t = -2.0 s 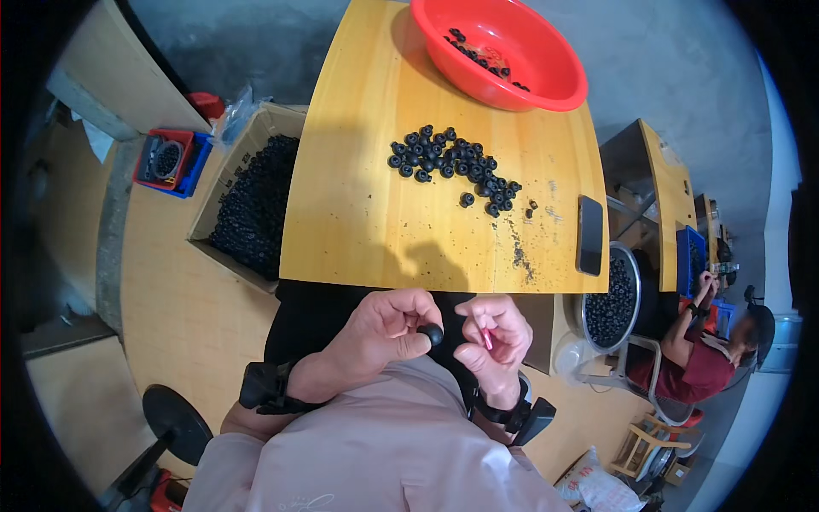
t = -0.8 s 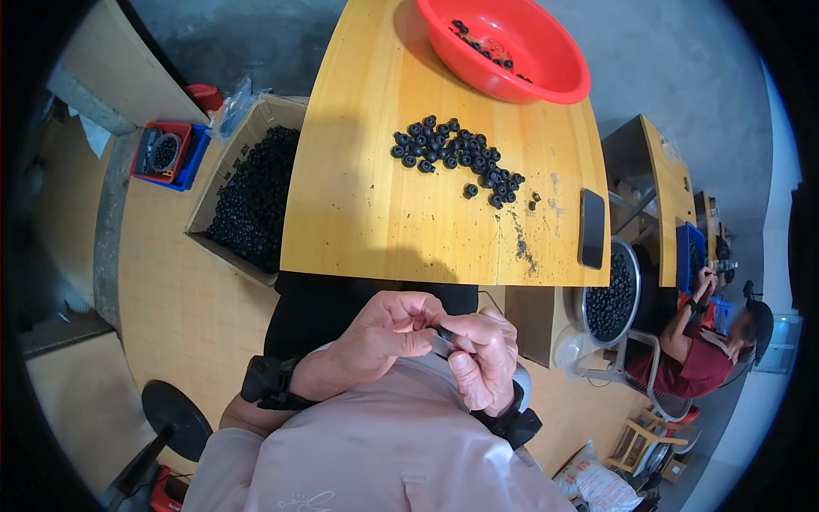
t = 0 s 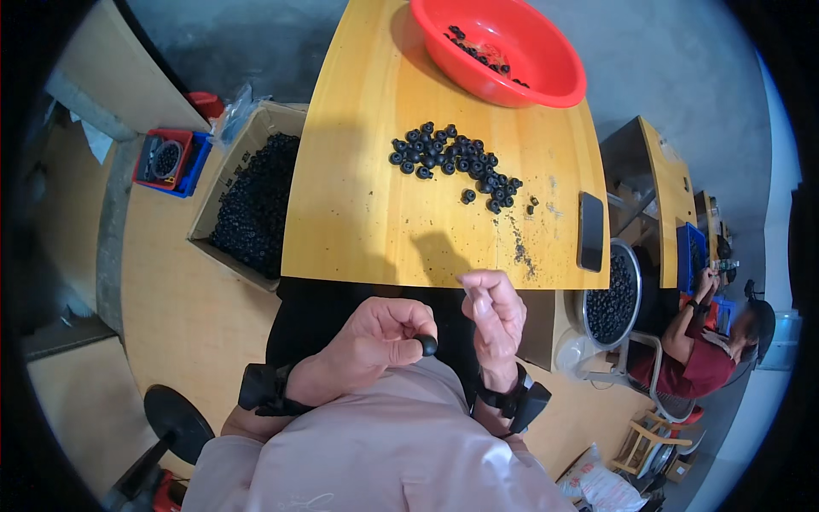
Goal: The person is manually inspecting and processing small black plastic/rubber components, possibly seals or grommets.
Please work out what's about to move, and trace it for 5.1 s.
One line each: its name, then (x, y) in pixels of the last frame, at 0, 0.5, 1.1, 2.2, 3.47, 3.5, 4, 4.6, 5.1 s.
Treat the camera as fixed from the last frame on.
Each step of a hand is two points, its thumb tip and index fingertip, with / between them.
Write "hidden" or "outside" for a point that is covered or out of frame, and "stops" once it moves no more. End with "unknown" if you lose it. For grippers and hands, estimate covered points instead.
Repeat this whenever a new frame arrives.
small knife with pink handle: (471, 292) (446, 339) (472, 201) (467, 323) (485, 328) (486, 328) (460, 341) (476, 275) (476, 345)
black rubber grommet: (426, 344) (406, 345) (275, 207) hidden hidden hidden hidden hidden hidden
black rubber grommet: (468, 196) (468, 196) (468, 198) (423, 321) (444, 332) (444, 331) (447, 325) (449, 366) (437, 344)
left hand: (427, 348)/(425, 350) (407, 352)/(413, 340) (271, 211)/(278, 205) (422, 330)/(435, 312) (441, 331)/(441, 325) (442, 330)/(442, 325) (443, 331)/(446, 320) (443, 370)/(445, 363) (434, 347)/(433, 338)
right hand: (479, 297)/(465, 279) (398, 349)/(406, 342) (468, 205)/(473, 196) (414, 338)/(421, 302) (437, 341)/(443, 314) (438, 340)/(443, 310) (458, 343)/(458, 314) (477, 279)/(477, 268) (434, 355)/(438, 327)

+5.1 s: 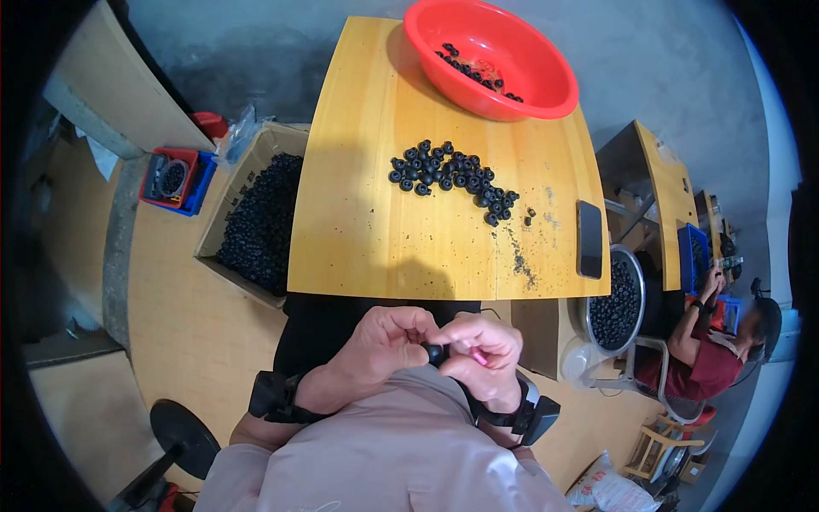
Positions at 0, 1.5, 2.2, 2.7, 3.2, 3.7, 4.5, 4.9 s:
small knife with pink handle: (475, 355) (467, 322) (488, 340) (487, 336) (481, 330) (451, 356) (489, 291) (439, 339)
black rubber grommet: (491, 219) (432, 308) (450, 332) (444, 334) (436, 337) (438, 342) (410, 342) (396, 340)
left hand: (434, 358)/(434, 350) (426, 309)/(433, 299) (444, 335)/(450, 326) (436, 335)/(448, 330) (433, 336)/(436, 339) (438, 351)/(446, 337) (412, 350)/(414, 343) (398, 345)/(402, 338)
right hand: (435, 365)/(438, 339) (422, 319)/(434, 300) (443, 340)/(450, 322) (453, 329)/(446, 326) (491, 337)/(471, 312) (447, 358)/(448, 335) (491, 296)/(481, 282) (401, 337)/(406, 333)

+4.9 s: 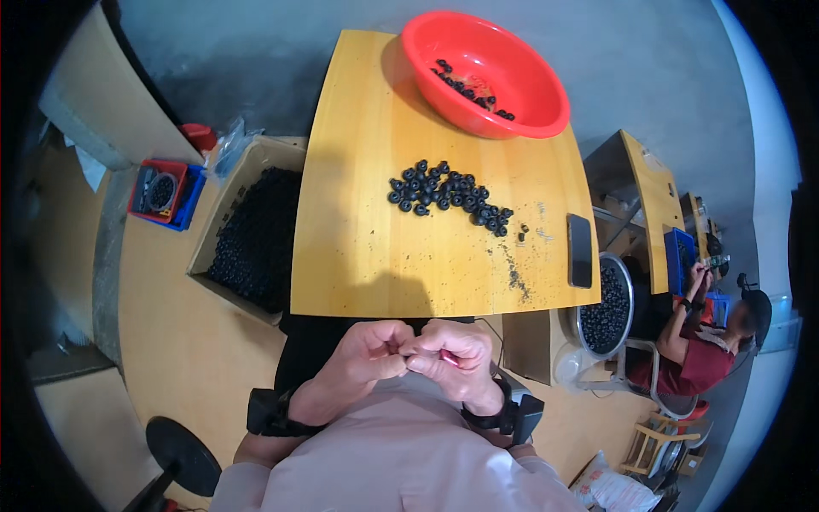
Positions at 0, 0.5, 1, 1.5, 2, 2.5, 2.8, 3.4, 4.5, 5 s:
small knife with pink handle: (447, 356) (510, 238) (484, 301) (474, 344) (484, 352) (483, 362) (486, 360) (458, 369) (467, 323) (490, 316)
black rubber grommet: (406, 358) (272, 239) hidden hidden hidden hidden hidden hidden hidden hidden
black rubber grommet: (500, 230) (501, 230) (448, 281) (439, 340) (444, 359) (448, 358) (448, 364) (449, 357) (455, 384) (438, 353)
left hand: (407, 362)/(410, 355) (265, 241)/(271, 236) (351, 297)/(360, 276) (432, 340)/(437, 331) (442, 358)/(441, 351) (442, 357)/(448, 344) (446, 368)/(449, 356) (446, 362)/(446, 353) (451, 379)/(453, 371) (438, 358)/(438, 349)
right hand: (410, 355)/(414, 351) (505, 242)/(512, 239) (445, 294)/(458, 273) (430, 350)/(439, 326) (446, 354)/(447, 347) (445, 363)/(453, 341) (447, 364)/(449, 353) (459, 368)/(464, 342) (473, 340)/(476, 327) (498, 337)/(480, 301)

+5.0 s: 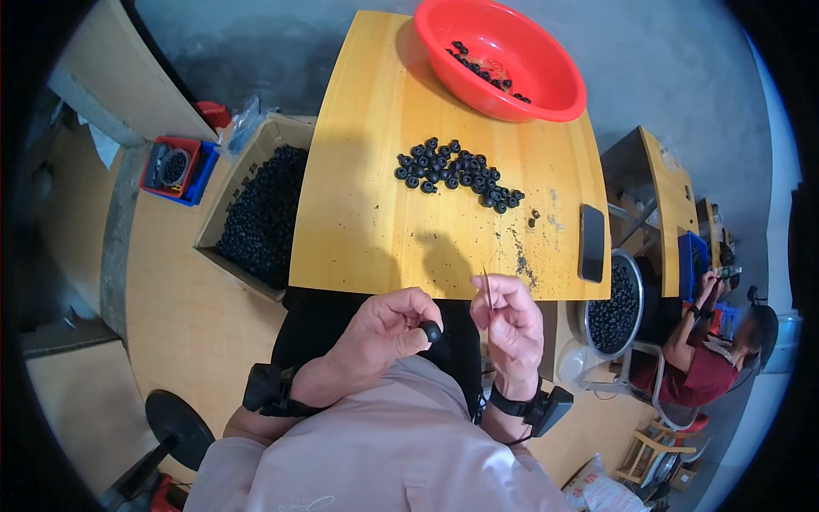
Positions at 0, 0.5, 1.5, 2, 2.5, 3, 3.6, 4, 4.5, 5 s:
small knife with pink handle: (489, 297) (446, 333) (502, 218) (495, 226) (477, 311) (485, 328) (493, 320) (461, 336) (462, 341) (493, 271)
black rubber grommet: (500, 206) (500, 206) (500, 215) (491, 221) (456, 311) (453, 333) (448, 322) (453, 319) (455, 326) (438, 349)
left hand: (430, 337)/(433, 329) (418, 331)/(423, 317) (327, 248)/(338, 236) (406, 300)/(414, 300) (441, 309)/(444, 306) (444, 339)/(448, 328) (438, 325)/(443, 324) (441, 324)/(446, 319) (446, 332)/(452, 324) (436, 352)/(432, 355)
right hand: (496, 321)/(480, 282) (441, 341)/(437, 298) (497, 226)/(506, 223) (482, 234)/(494, 226) (441, 327)/(447, 302) (443, 338)/(447, 316) (478, 330)/(477, 303) (457, 337)/(462, 318) (457, 342)/(460, 321) (498, 274)/(498, 260)

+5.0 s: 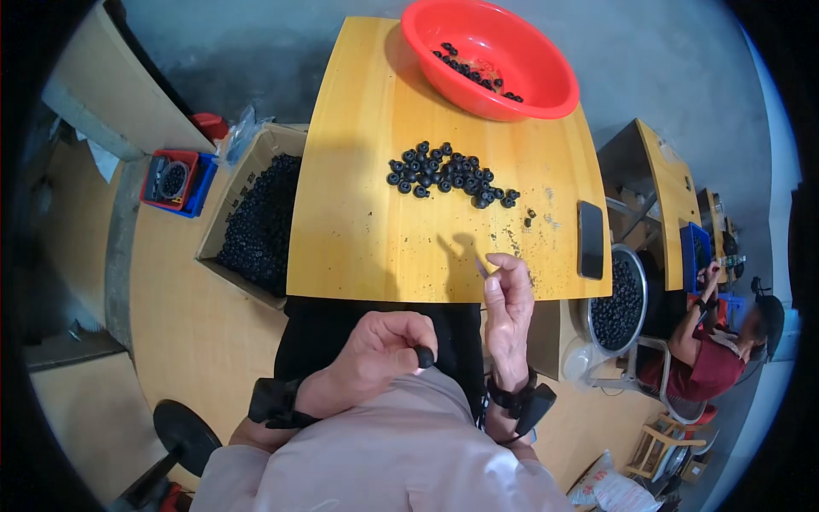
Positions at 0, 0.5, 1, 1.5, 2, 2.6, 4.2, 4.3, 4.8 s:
small knife with pink handle: (486, 274) (447, 346) (515, 222) (509, 207) (482, 304) (469, 332) (459, 354) (459, 354) (482, 297)
black rubber grommet: (424, 356) (408, 350) (261, 236) hidden hidden hidden hidden hidden hidden
black rubber grommet: (508, 202) (508, 202) (508, 202) (505, 201) (449, 305) (441, 334) (452, 343) (452, 344) (427, 353)
left hand: (427, 357)/(424, 360) (411, 353)/(417, 346) (258, 237)/(268, 233) (256, 233)/(252, 215) (429, 305)/(432, 293) (433, 332)/(440, 325) (445, 344)/(454, 340) (445, 344)/(453, 340) (422, 353)/(433, 356)
right hand: (492, 276)/(491, 263) (403, 356)/(413, 345) (508, 224)/(516, 221) (506, 212)/(513, 204) (454, 304)/(454, 293) (443, 337)/(441, 322) (457, 356)/(461, 335) (457, 357)/(461, 335) (476, 301)/(472, 286)

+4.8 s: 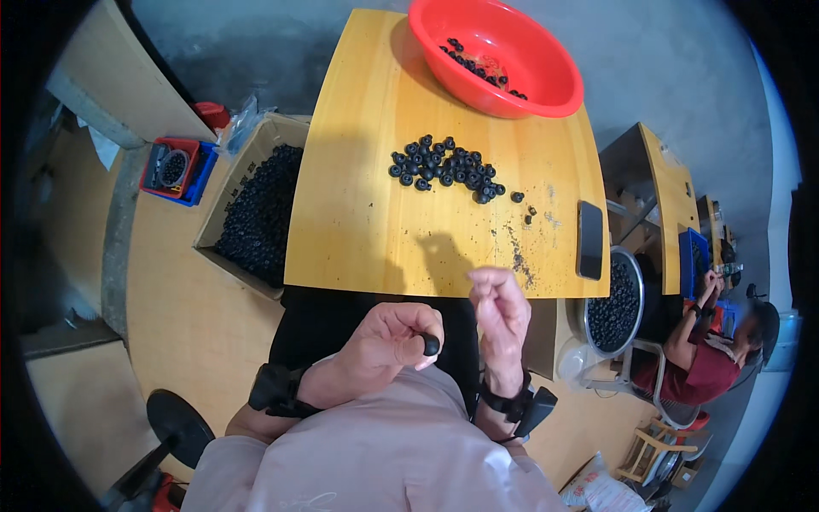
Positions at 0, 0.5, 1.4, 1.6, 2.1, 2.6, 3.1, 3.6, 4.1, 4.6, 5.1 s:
small knife with pink handle: (485, 291) (444, 307) (492, 260) (450, 301) (467, 317) (477, 322) (452, 340) (477, 263) (459, 336) (498, 249) (495, 194)
black rubber grommet: (430, 344) (407, 331) hidden hidden hidden hidden hidden hidden hidden hidden hidden
black rubber grommet: (517, 196) (517, 196) (456, 263) (413, 303) (428, 327) (438, 331) (440, 327) (435, 367) (427, 340) (330, 265) hidden
left hand: (424, 345)/(435, 349) (407, 333)/(411, 331) (318, 243)/(331, 227) (414, 318)/(420, 294) (426, 335)/(438, 325) (435, 337)/(441, 328) (437, 336)/(442, 325) (439, 375)/(441, 368) (428, 349)/(426, 340) (325, 274)/(337, 263) (285, 223)/(291, 219)
right hand: (479, 295)/(475, 279) (405, 313)/(416, 322) (448, 278)/(449, 253) (410, 322)/(408, 292) (437, 326)/(432, 307) (471, 331)/(454, 299) (446, 341)/(453, 321) (487, 270)/(482, 265) (415, 357)/(422, 331) (472, 233)/(476, 243) (491, 203)/(501, 200)

